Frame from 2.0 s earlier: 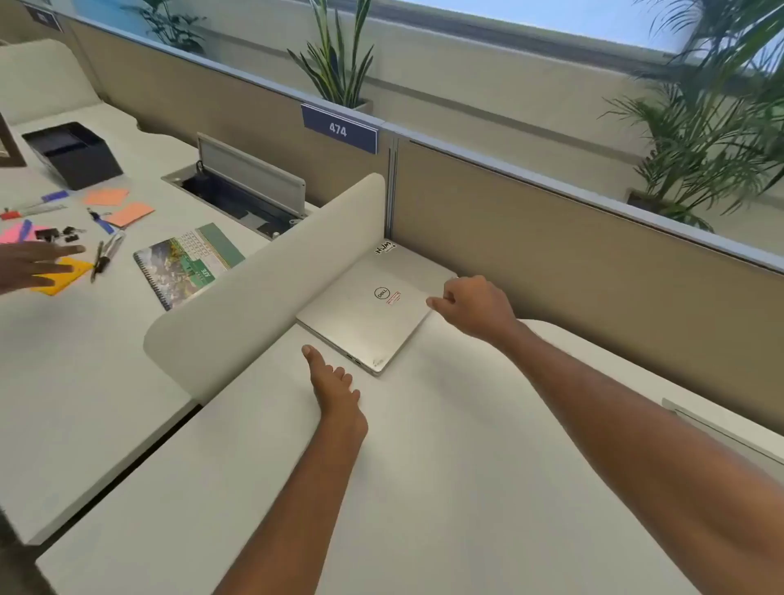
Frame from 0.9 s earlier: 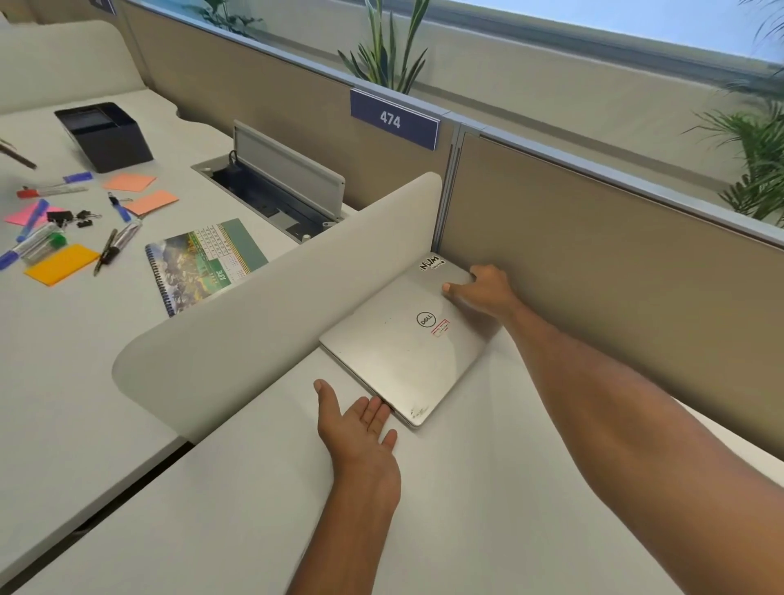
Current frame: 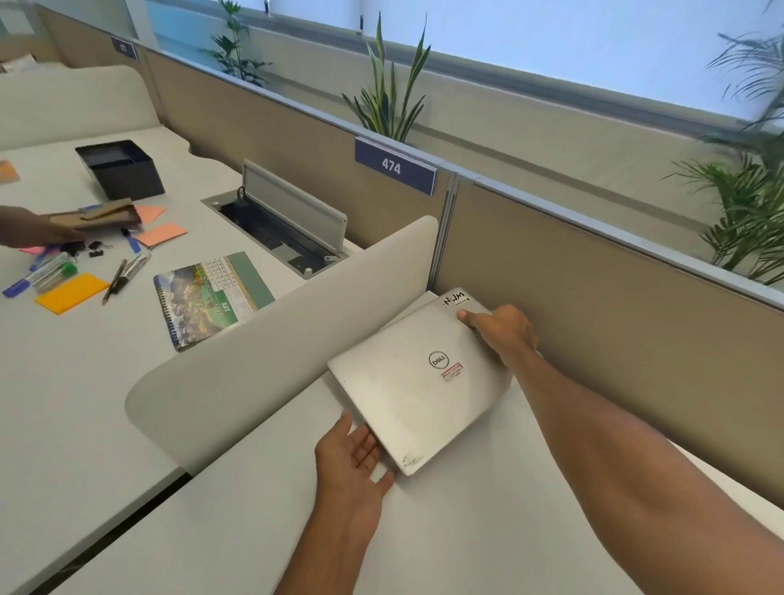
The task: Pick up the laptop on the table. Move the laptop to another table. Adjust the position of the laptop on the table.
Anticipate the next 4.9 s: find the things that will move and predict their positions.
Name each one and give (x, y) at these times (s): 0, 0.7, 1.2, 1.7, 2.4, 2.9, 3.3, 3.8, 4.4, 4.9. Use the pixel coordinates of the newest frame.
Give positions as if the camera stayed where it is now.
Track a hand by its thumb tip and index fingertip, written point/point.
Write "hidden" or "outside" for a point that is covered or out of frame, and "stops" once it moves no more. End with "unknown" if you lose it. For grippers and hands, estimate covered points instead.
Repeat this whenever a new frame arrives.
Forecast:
silver Dell laptop: (430, 369) (448, 376) (571, 442) outside hidden hidden hidden outside outside outside
left hand: (358, 412)/(382, 421) (390, 435)/(393, 420) (458, 479)/(458, 480) outside unknown
right hand: (456, 314)/(480, 332) (484, 299)/(527, 323) (626, 319)/(665, 352) outside unknown

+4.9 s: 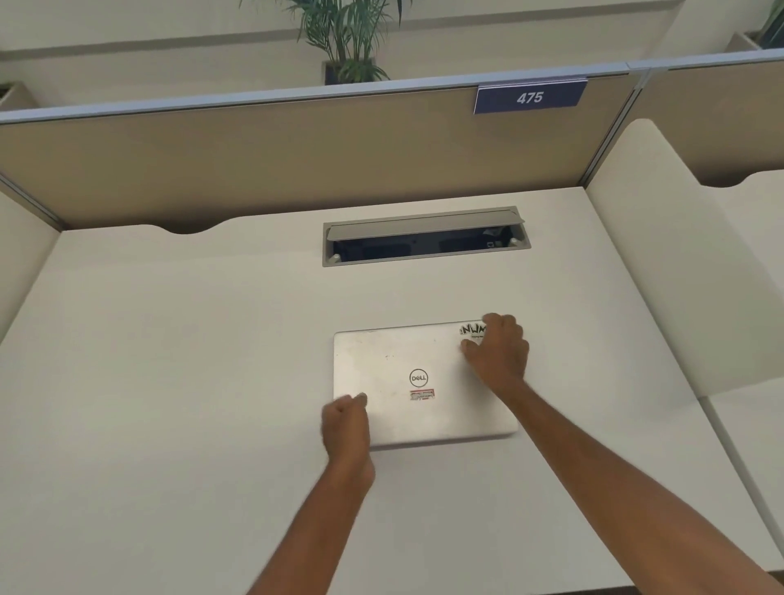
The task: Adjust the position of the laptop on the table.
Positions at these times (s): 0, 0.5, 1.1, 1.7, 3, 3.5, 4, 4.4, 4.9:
silver Dell laptop: (420, 383) (420, 383) (422, 381) (426, 379) (416, 377) (417, 378) (422, 386) (419, 381) (404, 379)
left hand: (366, 401)/(366, 412) (407, 421)/(428, 441) (392, 418)/(410, 429) (368, 387)/(382, 390) (394, 474)/(397, 475) (357, 453)/(393, 465) (333, 426)/(357, 435) (321, 382)/(338, 389) (311, 338)/(334, 355)
right hand: (466, 345)/(485, 327) (410, 340)/(415, 326) (430, 338)/(435, 332) (462, 361)/(481, 362) (407, 338)/(412, 299) (401, 327)/(411, 302) (446, 330)/(451, 315) (476, 347)/(480, 338) (483, 385)/(488, 384)

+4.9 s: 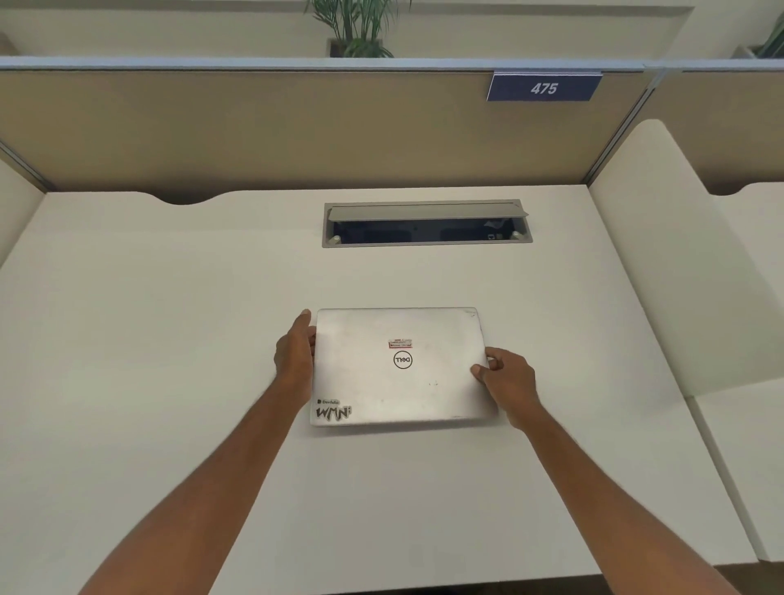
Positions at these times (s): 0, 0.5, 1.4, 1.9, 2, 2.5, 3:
left hand: (310, 317)/(331, 336) (321, 321)/(327, 336) (352, 420)/(308, 376) (348, 415)/(305, 377) stops
right hand: (479, 374)/(484, 374) (478, 373)/(479, 368) (464, 422)/(493, 367) (466, 418)/(493, 368) (466, 418)/(493, 369) (465, 415)/(493, 370) (461, 413)/(493, 367)

